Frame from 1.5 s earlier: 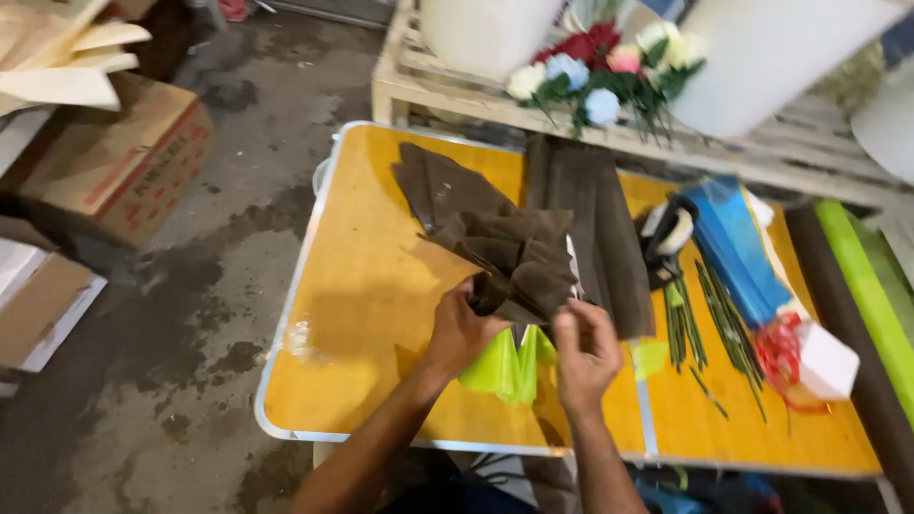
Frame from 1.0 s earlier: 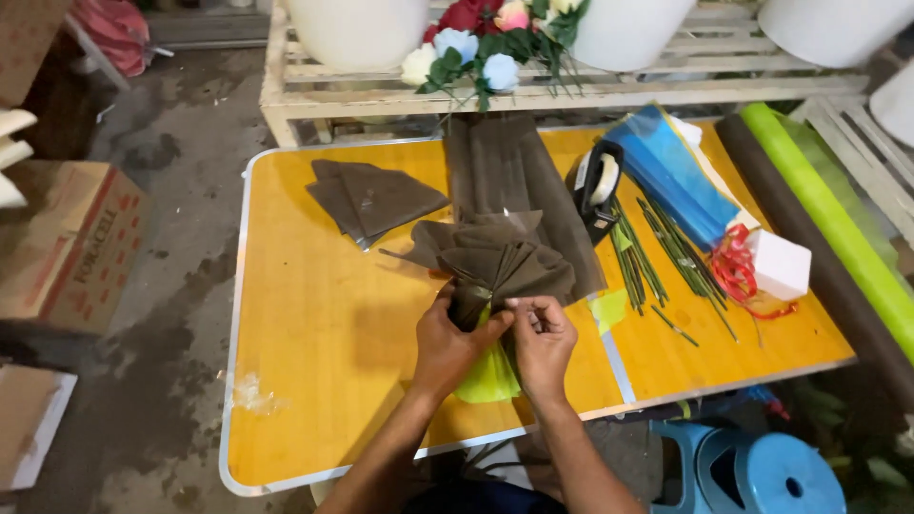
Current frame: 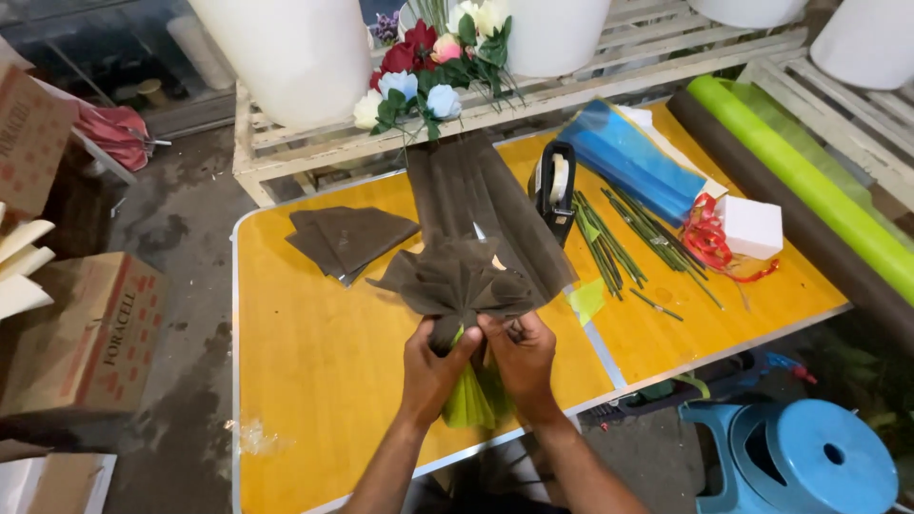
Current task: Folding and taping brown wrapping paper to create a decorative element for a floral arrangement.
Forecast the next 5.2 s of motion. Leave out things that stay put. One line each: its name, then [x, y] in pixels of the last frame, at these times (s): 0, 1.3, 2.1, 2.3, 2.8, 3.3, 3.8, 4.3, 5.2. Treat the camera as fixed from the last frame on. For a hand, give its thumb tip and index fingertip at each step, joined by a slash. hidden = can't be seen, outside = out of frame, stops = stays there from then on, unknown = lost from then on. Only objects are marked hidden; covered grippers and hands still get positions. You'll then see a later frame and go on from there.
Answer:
pleated brown and green paper bouquet wrap: [464, 314] [508, 313] [566, 243] [576, 238] [567, 245] [550, 264] [557, 255] [558, 235] [560, 238]
strip of clear tape: hidden hidden [582, 192] [580, 199] [574, 200] [574, 196] [580, 212] stops
left hand: [480, 327]/[464, 325] [519, 324]/[512, 314] [594, 251]/[576, 231] [588, 244]/[574, 223] [586, 247]/[565, 215] [579, 233]/[566, 249] [555, 230]/[575, 232] [580, 214]/[571, 236] [582, 223]/[573, 233]
right hand: [480, 318]/[488, 329] [565, 199]/[571, 204] [592, 190]/[587, 197] [587, 204]/[581, 208] [587, 218]/[601, 219] [584, 207]/[592, 212] [587, 227]/[599, 237] [589, 234]/[604, 247] [584, 252]/[600, 275]

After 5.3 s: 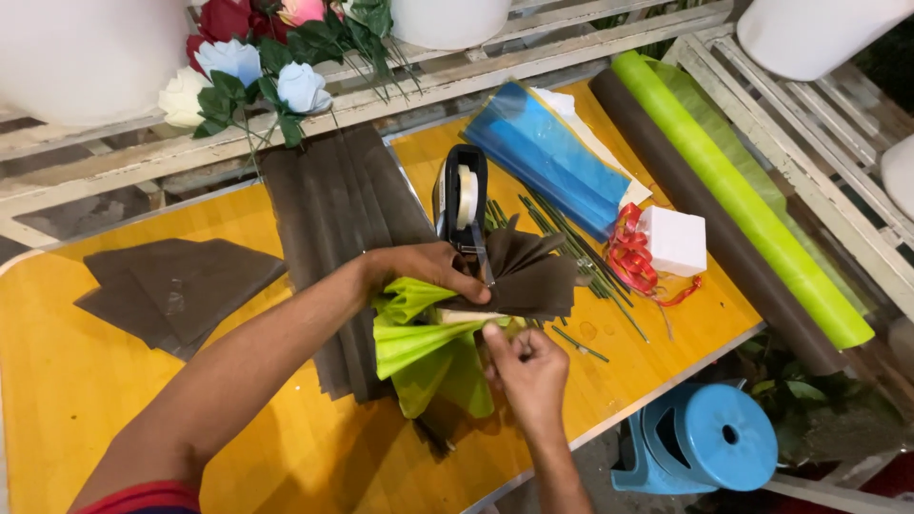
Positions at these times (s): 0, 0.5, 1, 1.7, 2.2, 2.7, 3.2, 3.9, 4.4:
pleated brown and green paper bouquet wrap: [464, 311] [457, 323] [455, 321] [448, 327] [449, 338] [454, 454] outside outside outside
strip of clear tape: [487, 271] [482, 283] [477, 280] [481, 287] [478, 295] [467, 411] outside outside outside
left hand: [490, 300]/[477, 296] [495, 325]/[477, 295] [484, 330]/[472, 310] [479, 314]/[467, 303] [477, 326]/[472, 308] [444, 476]/[457, 433] outside/[391, 382] outside outside
right hand: [490, 328]/[512, 368] [536, 287]/[522, 267] [504, 203]/[493, 203] [486, 265]/[468, 253] [488, 281]/[472, 264] [468, 365]/[469, 353] outside outside outside

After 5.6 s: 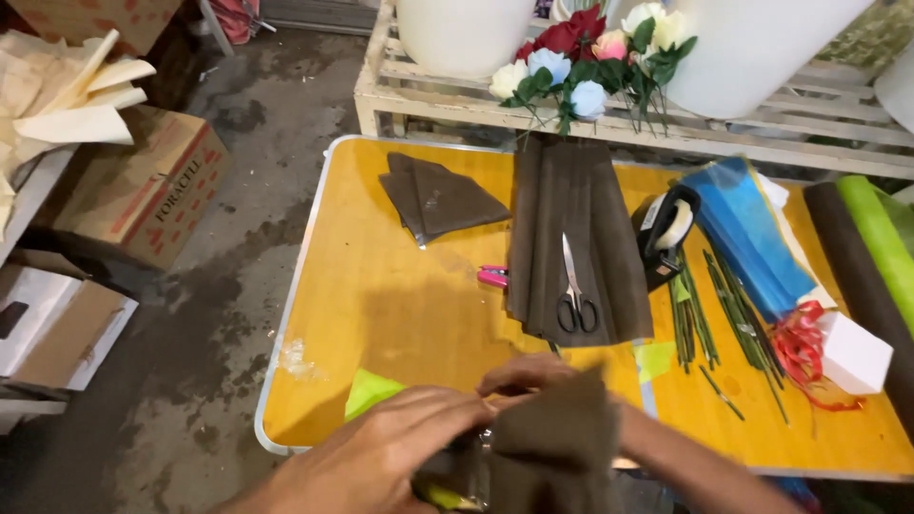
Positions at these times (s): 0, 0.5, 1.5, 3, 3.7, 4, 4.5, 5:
pleated brown and green paper bouquet wrap: [500, 450] [381, 319] [364, 276] stops
folded brown paper sheet: [453, 198] [453, 198] [481, 352] [463, 384] [464, 381] [469, 370] stops
left hand: [478, 504]/[494, 412] [364, 302]/[374, 302] [391, 333]/[372, 298] [457, 396]/[458, 362] [451, 354]/[427, 357] [477, 395]/[480, 379] [476, 396]/[466, 372] [474, 398]/[465, 378]
right hand: [498, 405]/[486, 393] [470, 222]/[466, 240] [521, 377]/[553, 347] [498, 408]/[499, 399] [507, 412]/[513, 392] [503, 408]/[503, 397] [495, 411]/[501, 399] [492, 405]/[494, 399]

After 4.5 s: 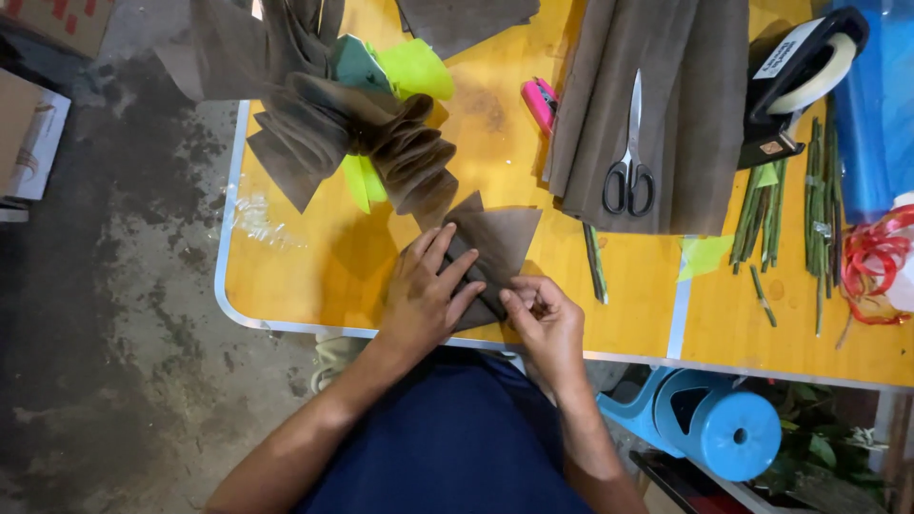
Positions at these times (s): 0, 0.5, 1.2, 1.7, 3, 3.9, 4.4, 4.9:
folded brown paper sheet: [481, 260] [480, 256] [482, 255] [485, 253] [463, 276] [470, 277] [470, 258] [472, 274]
left hand: [485, 282]/[475, 252] [482, 285]/[474, 260] [485, 289]/[485, 259] [486, 289]/[490, 254] [454, 258]/[441, 254] [471, 234]/[447, 248] [505, 288]/[516, 257] [502, 289]/[492, 217]
right hand: [503, 295]/[511, 283] [501, 291]/[504, 285] [509, 290]/[509, 284] [501, 292]/[499, 280] [509, 301]/[547, 263] [510, 291]/[511, 282] [509, 291]/[511, 278] [499, 312]/[493, 296]

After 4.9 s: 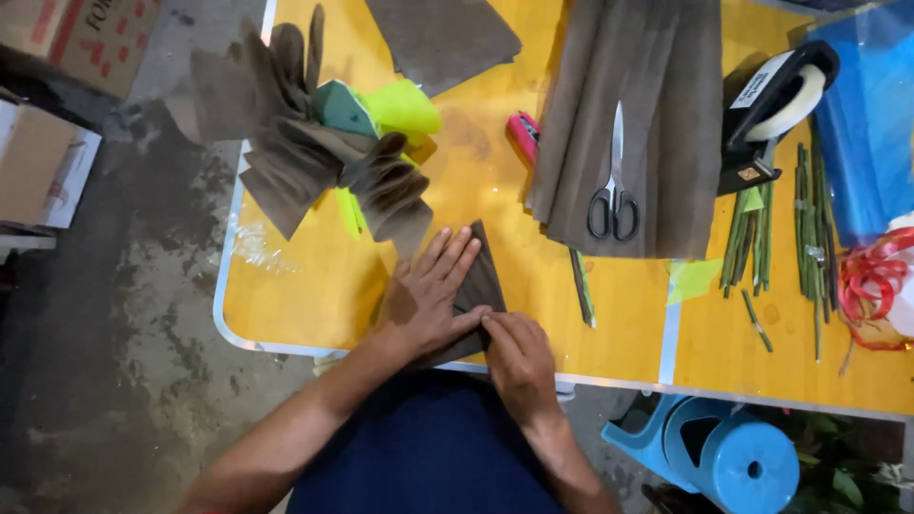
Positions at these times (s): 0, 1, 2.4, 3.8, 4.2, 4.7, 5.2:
folded brown paper sheet: [460, 297] [455, 309] [459, 314] [464, 285] [488, 283] [473, 287] [469, 286]
left hand: [492, 312]/[480, 242] [452, 299]/[467, 282] [486, 272]/[493, 263] [468, 315]/[461, 306] [462, 319]/[484, 289] [466, 317]/[460, 331] [459, 333]/[452, 321]
right hand: [488, 334]/[482, 318] [489, 323]/[490, 311] [494, 309]/[502, 314] [481, 319]/[485, 305] [528, 306]/[541, 310] [510, 315]/[544, 281] [496, 343]/[493, 312]

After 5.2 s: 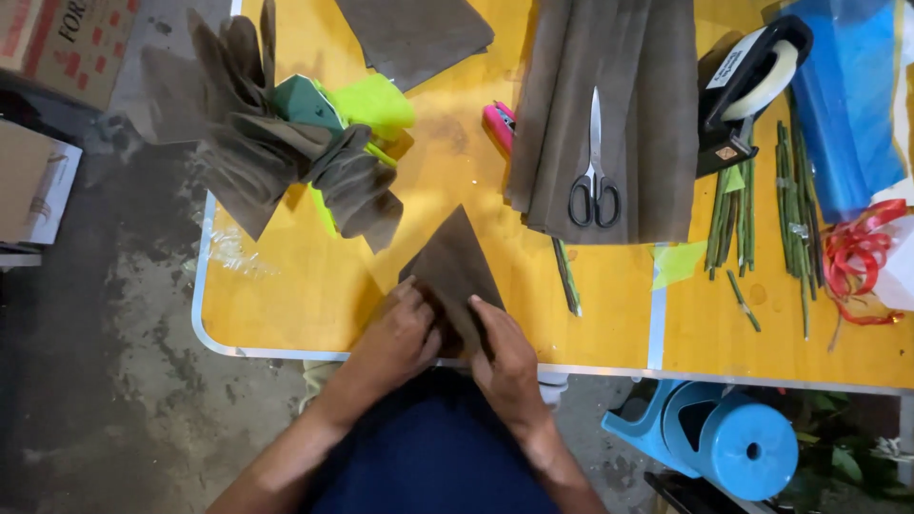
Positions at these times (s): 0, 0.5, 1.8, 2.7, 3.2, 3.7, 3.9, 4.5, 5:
folded brown paper sheet: [450, 278] [462, 320] [466, 276] [453, 278] [447, 293] [440, 280] [434, 264] stops
left hand: [442, 326]/[435, 315] [421, 304]/[454, 283] [462, 311]/[477, 297] [466, 306]/[461, 263] [432, 288]/[462, 288] [441, 351]/[428, 297] [424, 308]/[419, 294] [413, 284]/[387, 297] [411, 283]/[387, 287]
right hand: [480, 334]/[474, 303] [511, 354]/[499, 317] [495, 322]/[497, 314] [481, 314]/[518, 283] [491, 325]/[476, 291] [488, 303]/[474, 299] [489, 278]/[472, 266] [474, 269]/[480, 232] [466, 267]/[469, 249]

